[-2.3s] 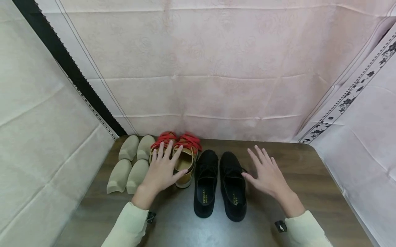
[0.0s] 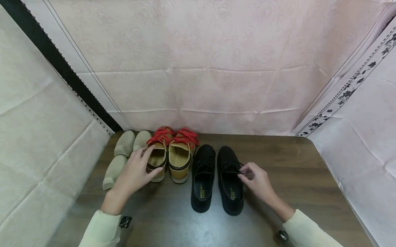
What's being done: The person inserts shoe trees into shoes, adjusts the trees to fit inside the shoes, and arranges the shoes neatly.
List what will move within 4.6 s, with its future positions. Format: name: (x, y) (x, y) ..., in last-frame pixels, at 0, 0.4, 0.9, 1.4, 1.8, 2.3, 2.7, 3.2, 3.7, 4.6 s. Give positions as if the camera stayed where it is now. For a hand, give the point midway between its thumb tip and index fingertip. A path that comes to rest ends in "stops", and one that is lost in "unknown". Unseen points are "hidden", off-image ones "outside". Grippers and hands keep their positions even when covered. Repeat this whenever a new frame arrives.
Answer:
left hand: (156, 157) (146, 159) (137, 164) (134, 170) (133, 175) (133, 177) (132, 177) (131, 177) (128, 176) (124, 170)

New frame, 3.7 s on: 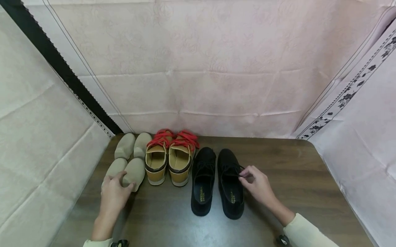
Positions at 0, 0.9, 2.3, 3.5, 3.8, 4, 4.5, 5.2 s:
beige shoe tree: (134, 173) (132, 169) (143, 150) (179, 154) (187, 156) (192, 158) (205, 169) (214, 181)
left hand: (128, 178) (124, 173) (134, 156) (169, 159) (177, 159) (182, 160) (193, 169) (202, 179)

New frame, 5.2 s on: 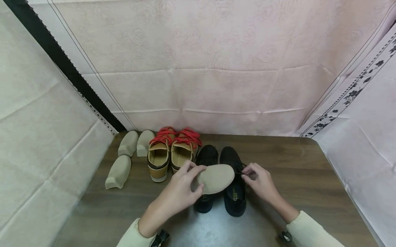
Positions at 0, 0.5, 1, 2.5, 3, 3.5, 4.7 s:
beige shoe tree: (215, 179) (221, 187) (224, 187) (231, 187) (234, 186) stops
black lace-up shoe: (235, 182) (232, 171) (232, 172) (232, 173) (234, 173) (235, 175) (234, 178)
left hand: (204, 176) (213, 183) (218, 184) (232, 184) (235, 182) (237, 181) (238, 179)

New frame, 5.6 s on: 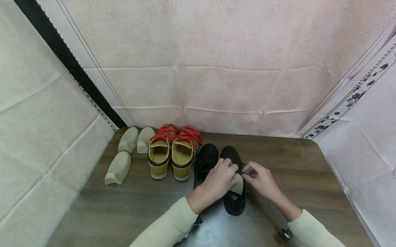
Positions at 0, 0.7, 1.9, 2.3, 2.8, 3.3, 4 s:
right hand: (241, 174) (241, 174) (243, 181) (236, 198) (235, 201) (236, 204) (237, 206)

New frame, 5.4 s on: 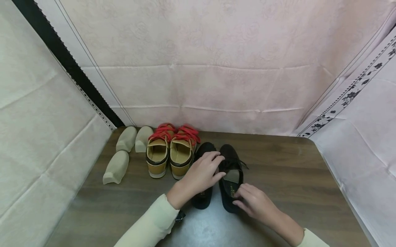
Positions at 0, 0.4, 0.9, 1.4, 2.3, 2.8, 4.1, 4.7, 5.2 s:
beige shoe tree: (232, 176) (232, 176) (237, 176) (244, 175) (265, 174) (272, 170) (293, 163) (302, 161) (305, 160)
black lace-up shoe: (231, 178) (231, 178) (236, 178) (243, 177) (262, 176) (271, 173) (290, 166) (299, 164) (301, 163)
left hand: (223, 166) (219, 169) (219, 176) (218, 175) (237, 181) (246, 180) (259, 182) (262, 181) (261, 179)
right hand: (232, 201) (233, 201) (239, 201) (247, 199) (269, 196) (277, 191) (299, 183) (305, 178) (310, 176)

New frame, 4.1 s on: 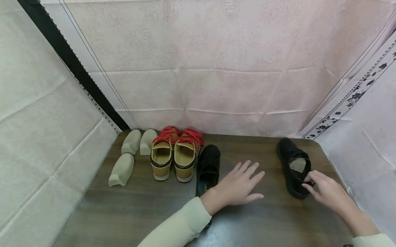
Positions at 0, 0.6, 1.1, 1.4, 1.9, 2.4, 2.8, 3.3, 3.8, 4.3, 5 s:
beige shoe tree: (298, 165) (307, 163) (310, 162) stops
black lace-up shoe: (295, 167) (303, 166) (306, 165) (307, 164) stops
left hand: (263, 184) (266, 183) (266, 181) (265, 180) (258, 173) (238, 166) (220, 163) (205, 159) (193, 160) (183, 160) (165, 160)
right hand: (304, 185) (310, 180) (316, 178) (317, 176) (314, 175) (293, 172) (277, 171) (261, 171) (241, 169) (225, 171) (216, 171)

